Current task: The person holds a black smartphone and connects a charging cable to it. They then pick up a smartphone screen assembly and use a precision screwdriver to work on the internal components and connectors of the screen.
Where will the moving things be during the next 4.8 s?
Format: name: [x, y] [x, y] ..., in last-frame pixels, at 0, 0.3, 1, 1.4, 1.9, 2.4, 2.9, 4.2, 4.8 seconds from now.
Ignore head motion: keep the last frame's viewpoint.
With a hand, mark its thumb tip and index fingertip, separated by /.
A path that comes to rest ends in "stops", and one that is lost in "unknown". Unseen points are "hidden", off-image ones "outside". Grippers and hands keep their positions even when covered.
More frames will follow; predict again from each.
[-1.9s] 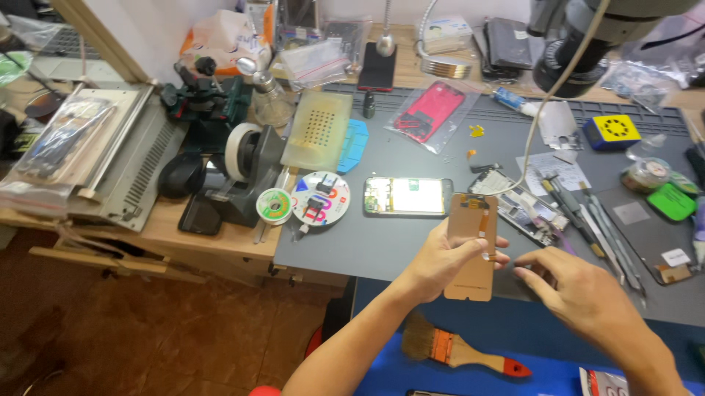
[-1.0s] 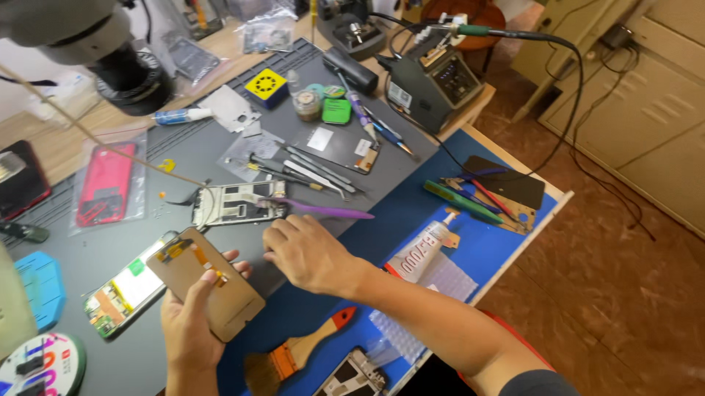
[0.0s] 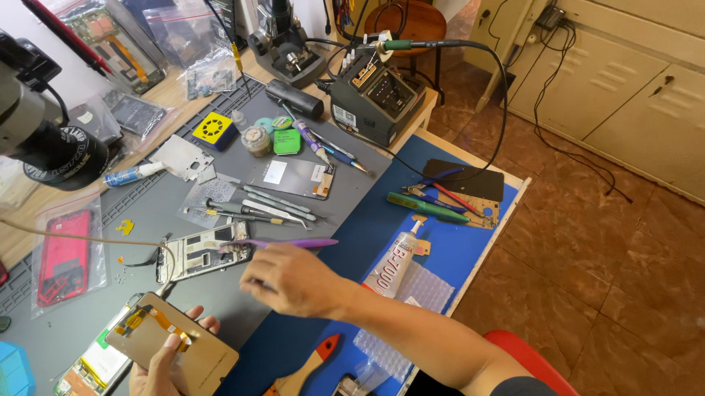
copper-backed smartphone screen assembly: [173, 345] [172, 346] [170, 351] [176, 349] [176, 350] [168, 344] [152, 326] [145, 327] [146, 330]
slim metal precision tool: [280, 204] [280, 204] [280, 204] [280, 204] [280, 204] [266, 191] [202, 292] [175, 348] [179, 339]
left hand: [175, 331]/[169, 312] [173, 330]/[168, 313] [170, 338]/[176, 313] [174, 336]/[182, 312] [175, 336]/[186, 311] [133, 350]/[163, 308] [127, 349]/[127, 324] [112, 357]/[128, 328] [111, 357]/[127, 329]
right hand: [241, 290]/[246, 287] [348, 169]/[355, 145] [310, 141]/[313, 128] [289, 205]/[292, 205] [291, 216]/[295, 211] [279, 212]/[273, 198] [202, 319]/[183, 301] [161, 361]/[135, 359] [167, 352]/[143, 351]

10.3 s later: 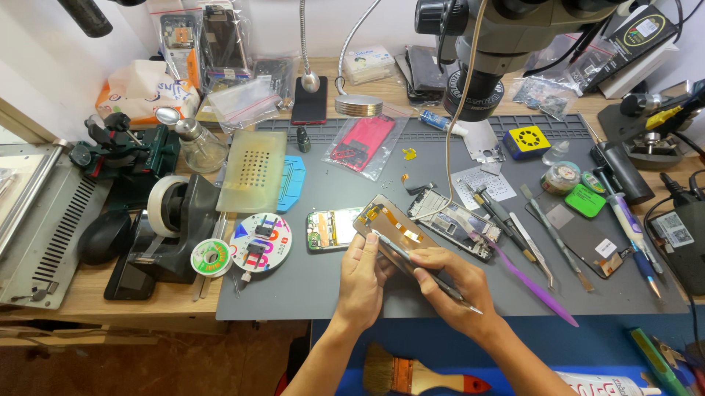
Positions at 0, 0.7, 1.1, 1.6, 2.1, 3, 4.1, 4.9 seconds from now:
left hand: [373, 234]/[389, 224] [373, 234]/[391, 228] [372, 232]/[391, 227] [370, 232]/[389, 231] [371, 233]/[389, 236] [367, 233]/[379, 216] [368, 234]/[379, 223] [370, 231]/[369, 215]

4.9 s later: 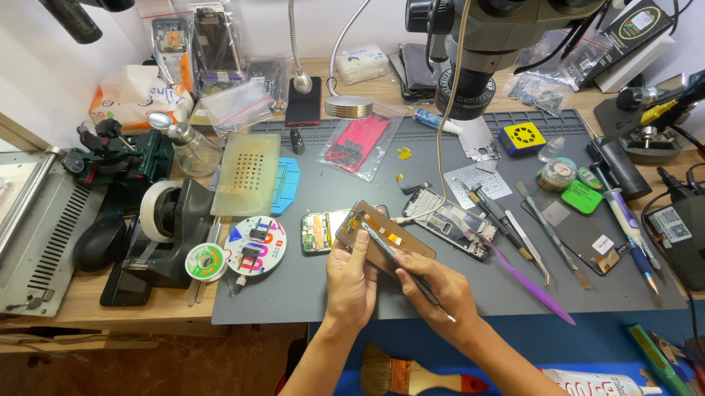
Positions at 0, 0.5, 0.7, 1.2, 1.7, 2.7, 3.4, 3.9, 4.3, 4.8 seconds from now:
copper-backed smartphone screen assembly: [386, 241] [386, 241] [386, 242] [379, 239] [358, 246] [369, 252] [363, 244] [367, 250] stops
slim metal precision tool: [409, 273] [403, 276] [401, 276] [425, 298] [463, 261] [454, 272] [453, 281] stops
small clear dropper bottle: [551, 147] [551, 147] [551, 147] [551, 147] [551, 147] [551, 147] [551, 147] [558, 141] [507, 200] [410, 227]
left hand: [364, 232]/[363, 216] [364, 234]/[371, 210] [362, 234]/[370, 212] [353, 231]/[354, 226] [348, 221]/[355, 207] [376, 248]/[371, 216] [378, 248]/[364, 212] [373, 246]/[368, 248] [377, 253]/[372, 254] [375, 253]/[371, 252]
right hand: [402, 276]/[398, 262] [396, 278]/[393, 266] [396, 278]/[391, 266] [415, 290]/[405, 284] [447, 259]/[434, 250] [433, 263]/[414, 258] [480, 219]/[486, 217] [548, 136]/[566, 136] [515, 190]/[503, 164] [410, 239]/[405, 218]

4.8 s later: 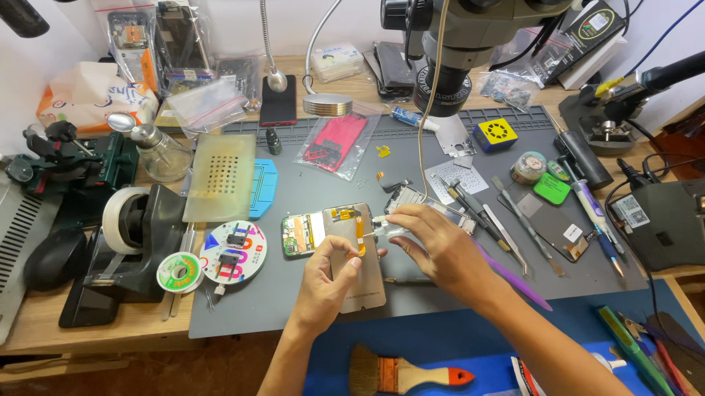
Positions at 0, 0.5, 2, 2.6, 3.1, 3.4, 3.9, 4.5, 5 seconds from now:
small clear dropper bottle: [392, 229] [386, 224] [536, 184] [580, 166] [573, 151] [559, 141] [542, 138] [540, 130] [538, 132]
left hand: [358, 257]/[355, 255] [357, 256]/[352, 258] [352, 258]/[349, 259] [357, 254]/[352, 255] [346, 248]/[346, 243] [343, 245]/[346, 243] [339, 244]/[341, 242] [332, 253]/[315, 221] [338, 251]/[321, 217]
right hand: [393, 240]/[388, 219] [391, 234]/[384, 214] [535, 186]/[550, 173] [583, 175]/[601, 171] [566, 157]/[579, 148] [549, 143]/[563, 141] [541, 131]/[558, 127] [544, 125]/[551, 116] [579, 186]/[590, 207]

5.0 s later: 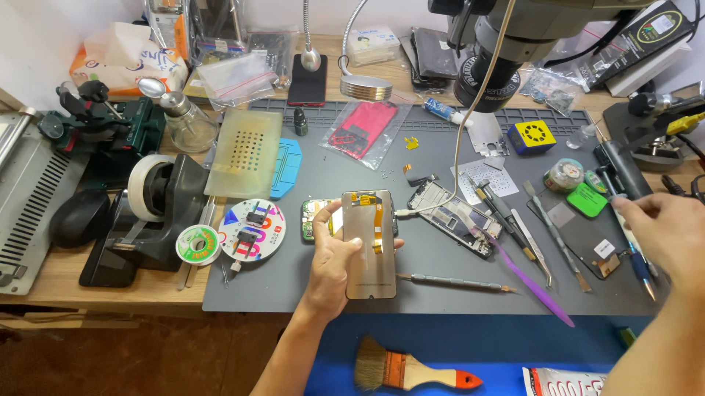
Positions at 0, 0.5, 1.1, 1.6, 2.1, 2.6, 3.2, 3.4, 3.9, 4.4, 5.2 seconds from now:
slim metal precision tool: [457, 283] [460, 277] [461, 253] [455, 248] [456, 250] [460, 251] [460, 252] [460, 252] [457, 248] [454, 248] [453, 253]
left hand: [359, 238]/[344, 202] [378, 246]/[344, 200] [372, 242]/[353, 197] [396, 257]/[352, 196] [385, 252]/[376, 251] [387, 262]/[384, 260] [391, 261]/[387, 260] [394, 265]/[389, 265] [397, 264]/[391, 264] [394, 259]/[390, 259] [387, 248]/[345, 204]
right hand: [618, 197]/[627, 220] [447, 277]/[453, 274] [437, 255]/[433, 247] [433, 250]/[427, 240] [436, 253]/[429, 243] [441, 251]/[437, 245] [440, 250]/[436, 245] [439, 250]/[436, 244] [433, 249]/[429, 240] [433, 250]/[419, 233] [428, 255]/[416, 237]

